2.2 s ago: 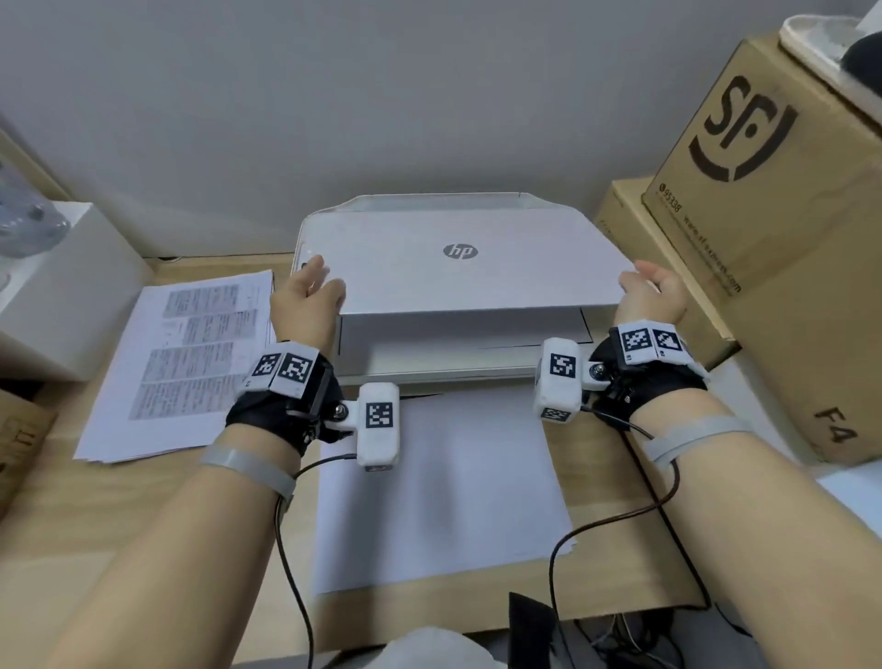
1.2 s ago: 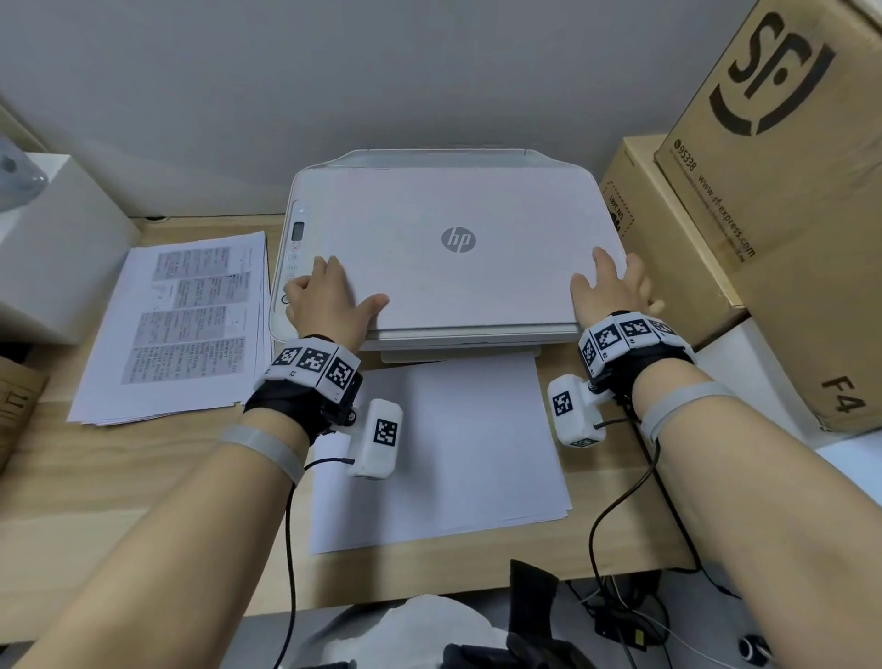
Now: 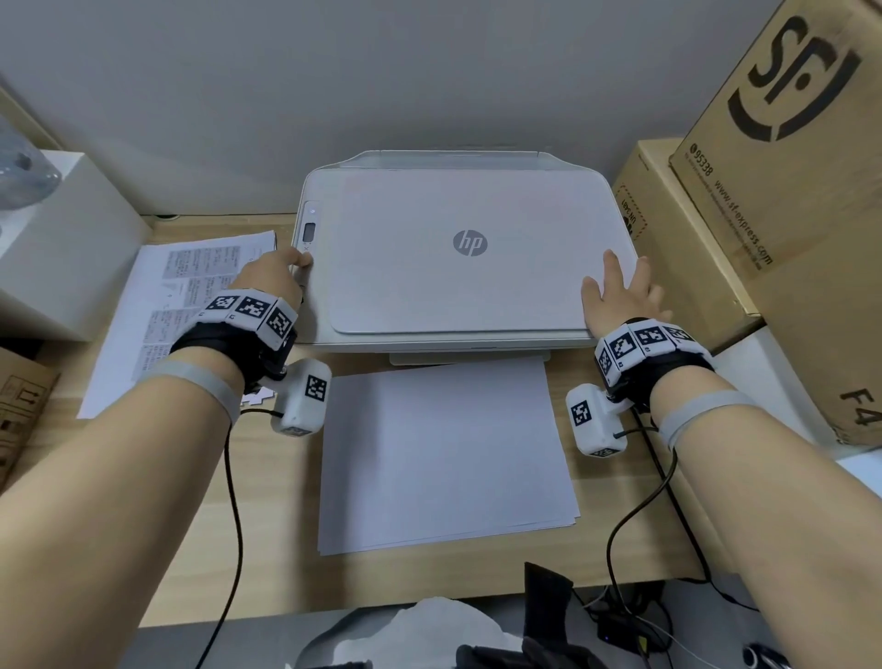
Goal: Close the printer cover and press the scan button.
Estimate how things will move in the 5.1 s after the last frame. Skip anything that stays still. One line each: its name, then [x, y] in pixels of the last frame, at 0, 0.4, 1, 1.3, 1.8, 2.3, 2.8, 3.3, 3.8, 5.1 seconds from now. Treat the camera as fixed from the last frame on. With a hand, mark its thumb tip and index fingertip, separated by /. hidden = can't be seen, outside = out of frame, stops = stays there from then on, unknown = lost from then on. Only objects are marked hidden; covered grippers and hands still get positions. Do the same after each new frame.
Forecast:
left hand: [277, 280]/[303, 260] [365, 285]/[281, 259] [365, 283]/[289, 273] [363, 283]/[287, 272] [363, 283]/[285, 270] [363, 284]/[285, 270] [362, 284]/[286, 270] [362, 284]/[288, 271] [363, 285]/[286, 269] [363, 282]/[327, 254]
right hand: [592, 278]/[609, 253] [590, 279]/[609, 250] [582, 283]/[607, 254] [582, 284]/[606, 254] [583, 283]/[607, 253] [582, 283]/[607, 253] [583, 283]/[608, 253] [582, 283]/[607, 253] [582, 284]/[608, 253] [580, 289]/[634, 267]

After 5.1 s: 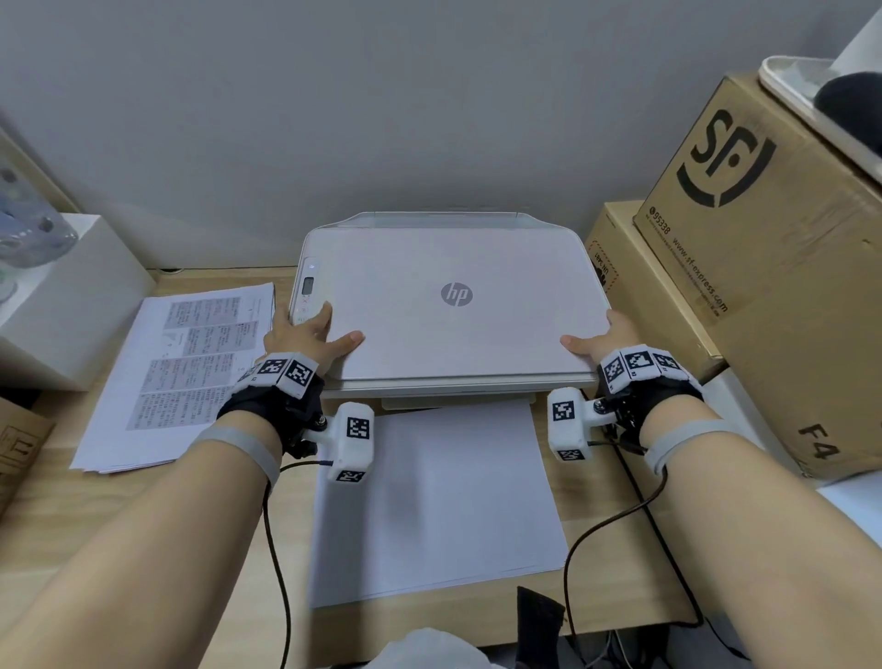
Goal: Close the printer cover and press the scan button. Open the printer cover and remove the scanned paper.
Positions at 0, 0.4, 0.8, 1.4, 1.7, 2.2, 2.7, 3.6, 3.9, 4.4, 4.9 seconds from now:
white HP printer cover: [459, 298] [462, 276] [469, 191] [462, 133] [461, 131] [452, 198] stops
white paper sheet: hidden [453, 300] [453, 300] [453, 300] [453, 300] [453, 300] [451, 298] [465, 300] [427, 388] [437, 486] [432, 494]
left hand: [357, 331]/[323, 305] [310, 279]/[301, 276] [318, 247]/[315, 191] [348, 187]/[333, 131] [356, 188]/[320, 133] [386, 342]/[360, 282] [384, 355]/[363, 295] [369, 347]/[306, 310] [316, 415]/[327, 407] [336, 501]/[337, 507] [327, 508]/[323, 495]
right hand: [558, 336]/[607, 315] [627, 276]/[621, 292] [646, 190]/[635, 185] [559, 148]/[601, 126] [558, 161]/[599, 135] [525, 316]/[556, 289] [525, 336]/[545, 311] [566, 345]/[565, 335] [530, 423]/[536, 414] [528, 494]/[537, 493] [522, 505]/[549, 492]

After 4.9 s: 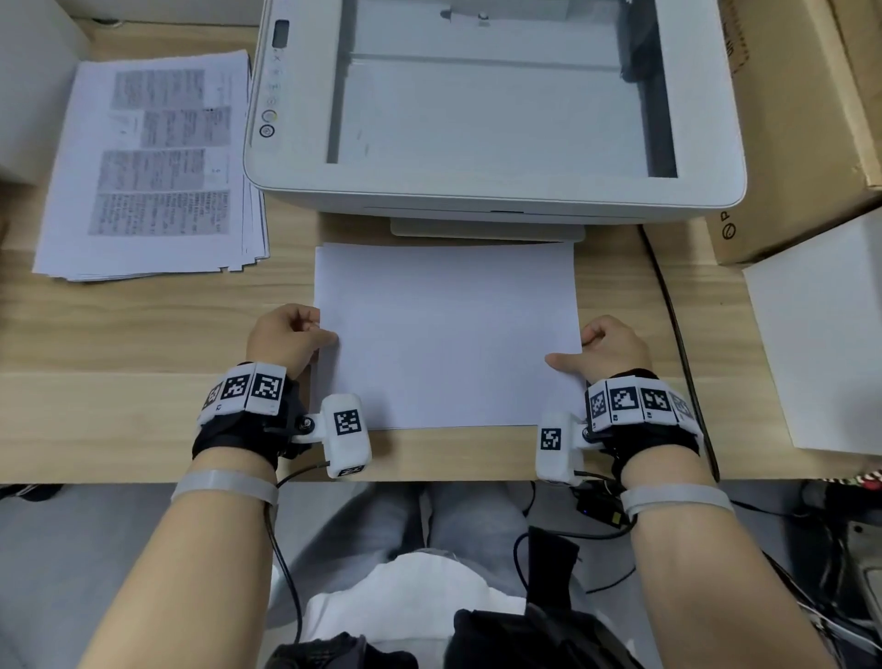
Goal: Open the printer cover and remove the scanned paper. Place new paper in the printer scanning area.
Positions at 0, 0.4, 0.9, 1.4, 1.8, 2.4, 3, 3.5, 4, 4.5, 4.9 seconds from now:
sheet with gray text blocks: [154, 159] [154, 159] [154, 159] [150, 156] [70, 136] outside [513, 85] [503, 87] [499, 79] stops
left hand: [330, 339]/[324, 325] [315, 319]/[291, 302] [92, 244]/[41, 222] [65, 233]/[44, 223] outside [17, 18]/[21, 13] [352, 146]/[320, 80] [357, 146]/[342, 117] [345, 138]/[339, 105] [353, 136]/[344, 109] [352, 138]/[344, 114]
right hand: [547, 356]/[581, 345] [485, 299]/[512, 303] [222, 239]/[237, 220] [232, 243]/[226, 204] [70, 243]/[101, 152] [255, 33]/[253, 23] [643, 57]/[653, 51] [619, 160]/[640, 114] [626, 151]/[643, 101] [624, 157]/[650, 101] [623, 155]/[651, 100]

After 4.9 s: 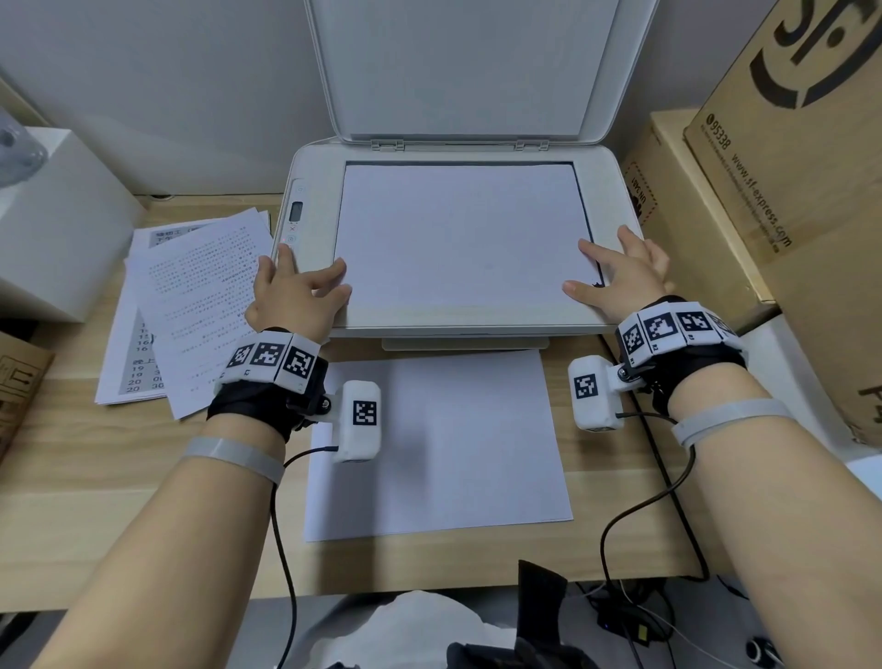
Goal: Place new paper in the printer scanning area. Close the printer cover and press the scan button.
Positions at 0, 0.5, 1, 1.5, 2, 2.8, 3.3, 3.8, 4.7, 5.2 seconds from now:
white HP printer cover: [474, 65] [474, 65] [474, 65] [474, 65] [474, 65] [474, 65] [474, 65] [474, 65] [474, 65] [479, 2]
left hand: [347, 283]/[341, 264] [346, 282]/[339, 260] [348, 281]/[339, 259] [348, 283]/[341, 261] [346, 283]/[337, 264] [353, 285]/[367, 224] [358, 283]/[369, 223] [352, 288]/[365, 225] [372, 203]/[358, 153] outside
right hand: [563, 284]/[579, 243] [563, 285]/[579, 243] [564, 285]/[580, 243] [411, 286]/[420, 237] [523, 258]/[547, 240] [408, 244]/[420, 221] [359, 209]/[371, 193] [510, 228]/[532, 196] [549, 202]/[587, 162] outside

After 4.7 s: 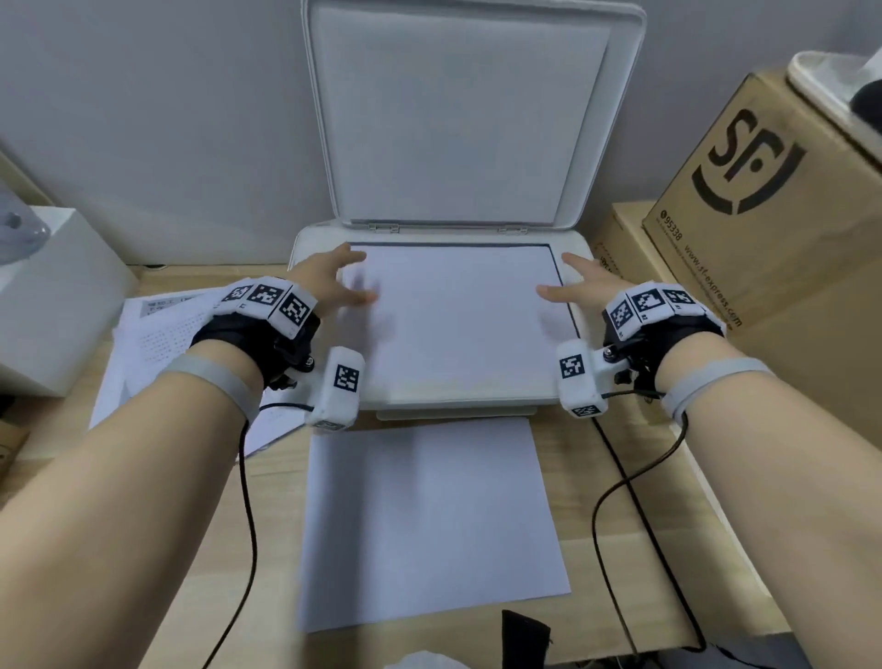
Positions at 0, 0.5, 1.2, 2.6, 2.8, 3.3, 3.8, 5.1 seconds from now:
white HP printer cover: [466, 117] [467, 117] [473, 201] [458, 311] stops
left hand: [374, 292]/[361, 246] [359, 102]/[289, 76] [220, 115]/[295, 168] [252, 347]/[282, 310] [282, 344]/[289, 313] [333, 333]/[275, 321] [355, 360]/[269, 333] [354, 359]/[269, 333]
right hand: [533, 291]/[563, 255] [562, 86]/[639, 88] [691, 142]/[667, 179] [574, 350]/[594, 326] [576, 350]/[594, 326] [576, 351]/[609, 316] [571, 357]/[629, 328] [571, 357]/[615, 323]

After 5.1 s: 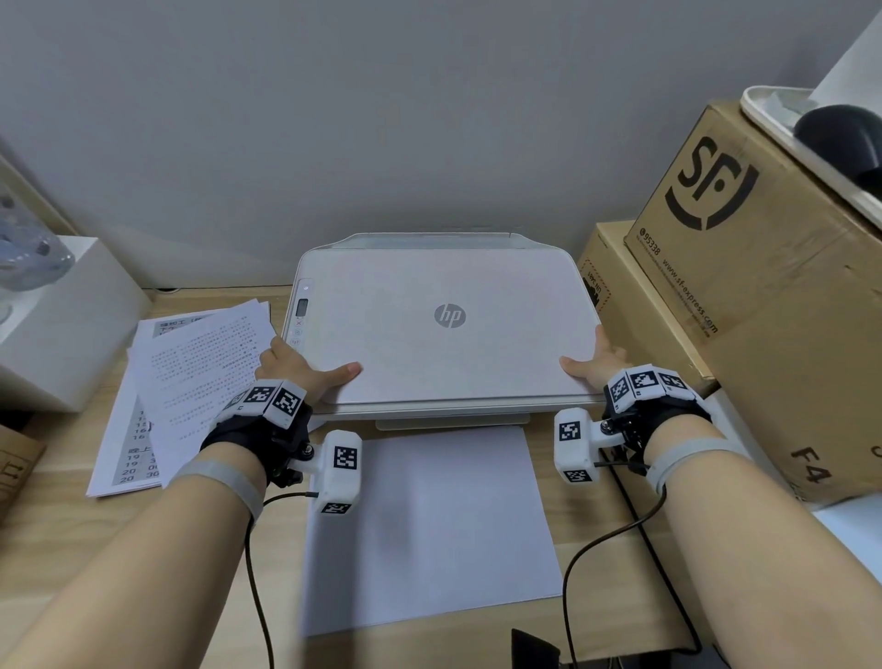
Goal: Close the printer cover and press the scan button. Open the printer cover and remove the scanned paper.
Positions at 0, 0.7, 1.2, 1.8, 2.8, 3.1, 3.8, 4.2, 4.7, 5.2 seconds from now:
white HP printer cover: [452, 321] [452, 321] [452, 321] [452, 321] [463, 230] [458, 164] [455, 138] [454, 166] stops
left hand: [354, 365]/[274, 343] [353, 366]/[276, 344] [354, 366]/[276, 344] [355, 363]/[285, 322] [279, 224]/[309, 229] [341, 233]/[329, 172] [356, 199]/[324, 154] [376, 326]/[345, 282] [380, 363]/[353, 307] [380, 363]/[352, 307]
right hand: [560, 361]/[602, 328] [561, 361]/[603, 330] [561, 361]/[603, 328] [561, 359]/[599, 333] [662, 222]/[623, 224] [577, 192]/[608, 167] [556, 182]/[594, 163] [539, 291]/[546, 277] [530, 345]/[553, 326] [531, 346]/[559, 327]

